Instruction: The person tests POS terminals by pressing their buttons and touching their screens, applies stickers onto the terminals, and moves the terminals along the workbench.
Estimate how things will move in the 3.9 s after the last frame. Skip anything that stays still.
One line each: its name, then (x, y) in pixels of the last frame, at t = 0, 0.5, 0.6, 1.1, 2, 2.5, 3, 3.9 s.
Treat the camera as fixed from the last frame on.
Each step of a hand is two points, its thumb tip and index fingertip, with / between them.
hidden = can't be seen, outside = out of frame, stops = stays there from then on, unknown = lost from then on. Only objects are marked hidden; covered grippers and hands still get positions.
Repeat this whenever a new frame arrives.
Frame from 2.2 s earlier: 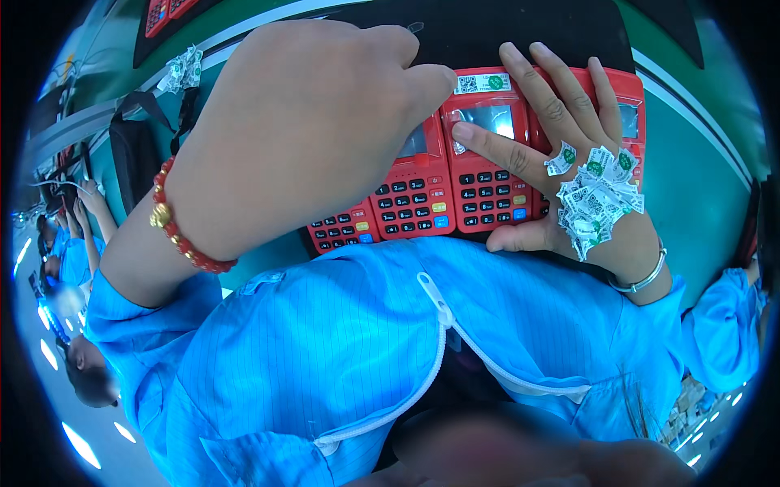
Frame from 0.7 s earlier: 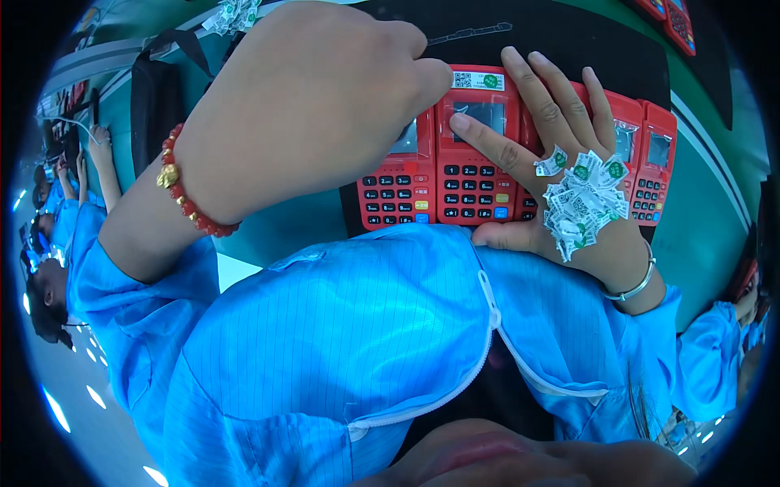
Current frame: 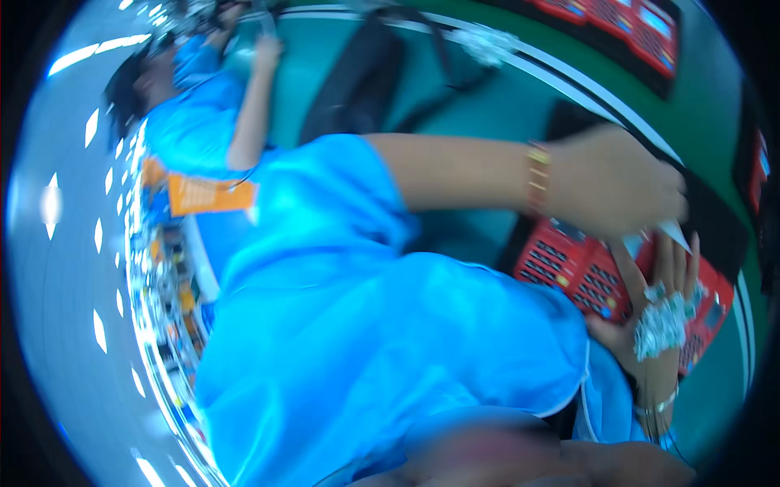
yellow-handled scraper tool: (670, 231) (544, 129) (524, 124) (540, 145) (564, 181) (624, 183) (633, 196) (617, 219)
white and green QR sticker: hidden (554, 188) (554, 188) (554, 188) (579, 186) (627, 255) (640, 276) hidden
left hand: (646, 229)/(664, 209) (574, 170)/(596, 149) (532, 152)/(553, 135) (514, 157)/(547, 160) (558, 175)/(590, 176) (641, 242)/(664, 211) (630, 260)/(628, 238) (610, 253)/(631, 228)
right hand: (588, 313)/(627, 244) (555, 322)/(591, 237) (553, 313)/(576, 232) (522, 314)/(549, 214) (523, 306)/(546, 213) (520, 304)/(553, 226) (520, 296)/(566, 205) (529, 288)/(580, 181)

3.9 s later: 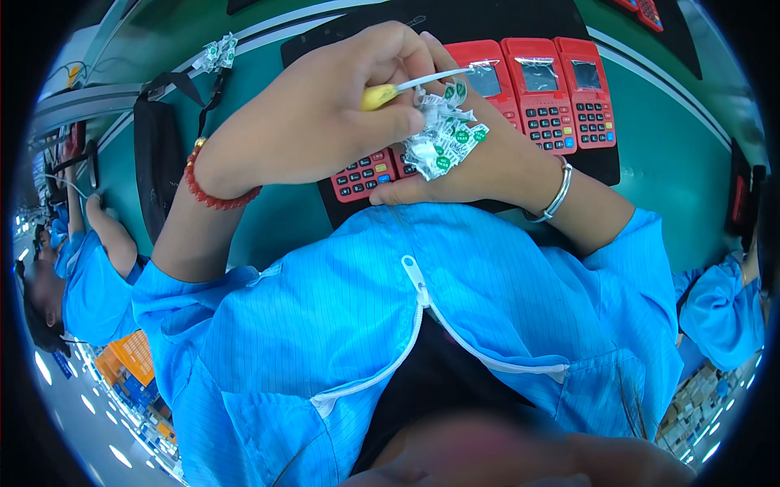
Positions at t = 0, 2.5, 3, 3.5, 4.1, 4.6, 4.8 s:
yellow-handled scraper tool: (405, 86) hidden hidden hidden hidden outside outside
red POS terminal: hidden hidden hidden hidden (230, 8) outside outside
left hand: (420, 117)/(429, 83) outside outside outside outside outside outside

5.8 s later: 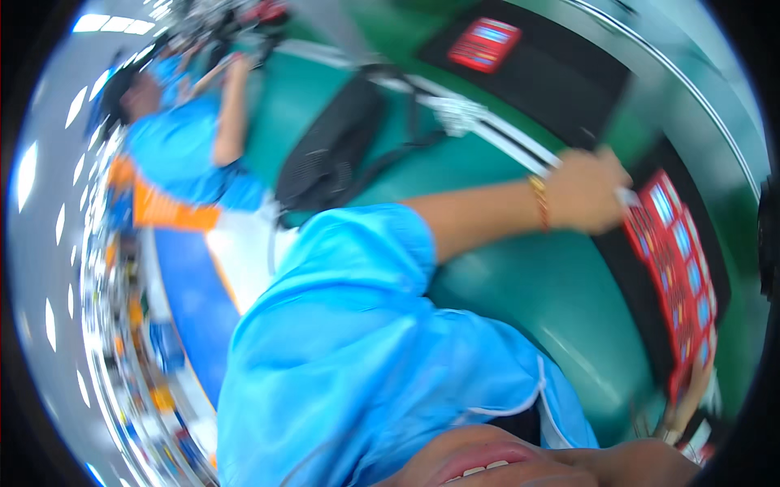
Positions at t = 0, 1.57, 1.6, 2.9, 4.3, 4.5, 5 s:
yellow-handled scraper tool: (626, 197) (554, 224) (564, 231) (487, 257) (528, 356) (528, 354) (528, 347)
red POS terminal: (652, 213) (553, 259) (558, 268) (535, 296) stops
red POS terminal: (668, 247) (587, 286) (591, 295) (562, 336) stops
red POS terminal: (682, 282) (614, 317) (617, 330) (585, 366) stops
red POS terminal: (692, 319) (613, 374) (614, 386) (607, 378) stops
red POS terminal: (692, 359) (630, 389) (630, 401) (632, 393) stops
black mat: (640, 292) (570, 335) (570, 341) (527, 387) stops
left hand: (621, 213)/(613, 187) (552, 240)/(561, 224) (556, 244)/(568, 232) (501, 258)/(514, 242) (506, 325)/(556, 335) (508, 332)/(557, 347) (501, 323)/(557, 335)
right hand: (704, 358)/(708, 337) (629, 372)/(668, 352) (626, 376)/(666, 358) (583, 407)/(658, 399) (573, 415)/(610, 387) (571, 420)/(609, 393) (568, 412)/(602, 386)

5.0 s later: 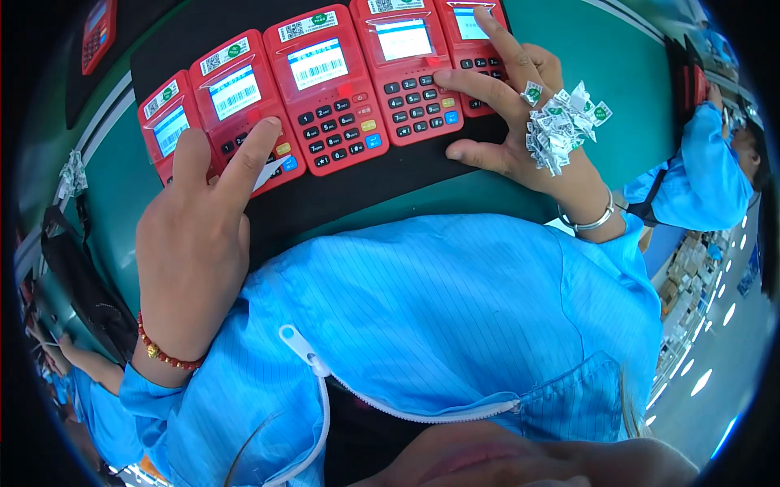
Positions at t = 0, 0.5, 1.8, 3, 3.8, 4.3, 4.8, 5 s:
yellow-handled scraper tool: (268, 172) (294, 162) (261, 258) (132, 86) hidden hidden hidden hidden
left hand: (217, 199)/(264, 122) (229, 199)/(283, 115) (224, 263)/(232, 259) (144, 76)/(149, 62) outside (453, 15)/outside outside (482, 18)/(479, 4)
right hand: (453, 145)/(438, 76) (463, 173)/(469, 110) (414, 123)/(443, 136) (408, 154)/(426, 146) (473, 48)/outside (488, 68)/outside (476, 15)/outside (459, 30)/outside

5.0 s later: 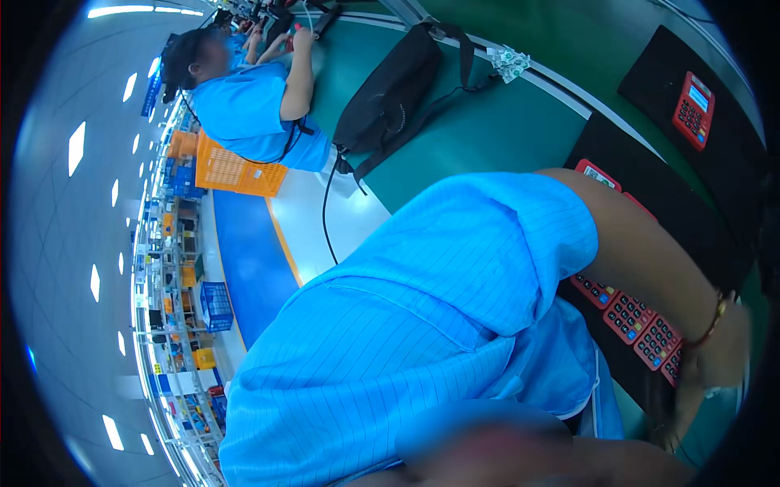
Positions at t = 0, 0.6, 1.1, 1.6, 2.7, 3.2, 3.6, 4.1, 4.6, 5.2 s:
yellow-handled scraper tool: hidden hidden hidden (709, 270) hidden (637, 202) (634, 201) (621, 191) (634, 216) (639, 185)
white and green QR sticker: (705, 309) (705, 309) (699, 264) (702, 276) hidden hidden hidden hidden hidden hidden
white and green QR sticker: (666, 228) (666, 228) (666, 228) (666, 228) (666, 228) (647, 215) (645, 214) (638, 207) hidden hidden
left hand: (706, 348)/(714, 338) (661, 205)/(682, 215) (675, 244)/(692, 252) (695, 256)/(710, 255) (626, 201)/(654, 208) (628, 198)/(648, 197) (629, 198)/(648, 199) (622, 185)/(636, 185) (622, 207)/(662, 208) (621, 189)/(639, 183)
right hand: (695, 337)/(719, 306) (628, 322)/(679, 249) (626, 336)/(675, 267) (642, 339)/(684, 281) (593, 327)/(635, 249) (577, 311)/(620, 233) (571, 307)/(611, 228) (572, 301)/(610, 234) (586, 321)/(618, 256) (603, 314)/(631, 239)

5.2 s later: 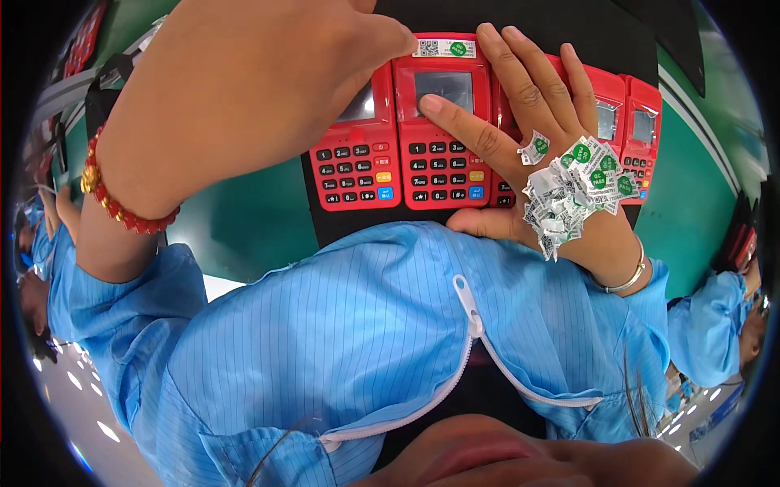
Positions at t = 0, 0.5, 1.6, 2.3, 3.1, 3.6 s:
yellow-handled scraper tool: (389, 41) (382, 11) hidden (212, 76) (440, 122) (548, 161)
red POS terminal: (353, 131) (353, 131) (353, 131) (353, 131) (501, 125) (639, 170)
red POS terminal: (444, 122) (444, 122) (444, 122) (506, 129) (548, 137) (667, 186)
red POS terminal: (518, 128) (518, 128) (518, 128) (518, 128) (627, 182) hidden
red POS terminal: (600, 128) (600, 128) (600, 128) (600, 128) (641, 188) hidden
red POS terminal: (639, 136) (639, 136) (639, 136) (639, 136) (686, 232) (716, 227)
black mat: (512, 17) (512, 17) (512, 17) (512, 17) (610, 87) (670, 125)
white and green QR sticker: hidden hidden (269, 59) (298, 62) hidden hidden
left hand: (364, 64)/(393, 37) (378, 31)/(409, 4) (212, 91)/(241, 59) (262, 66)/(265, 54) (453, 160)/(473, 87) (542, 157)/(589, 156)
right hand: (463, 194)/(433, 103) (426, 220)/(407, 107) (320, 224)/(269, 112) (287, 189)/(255, 96) (516, 225)/(556, 149) (666, 170)/(703, 147)

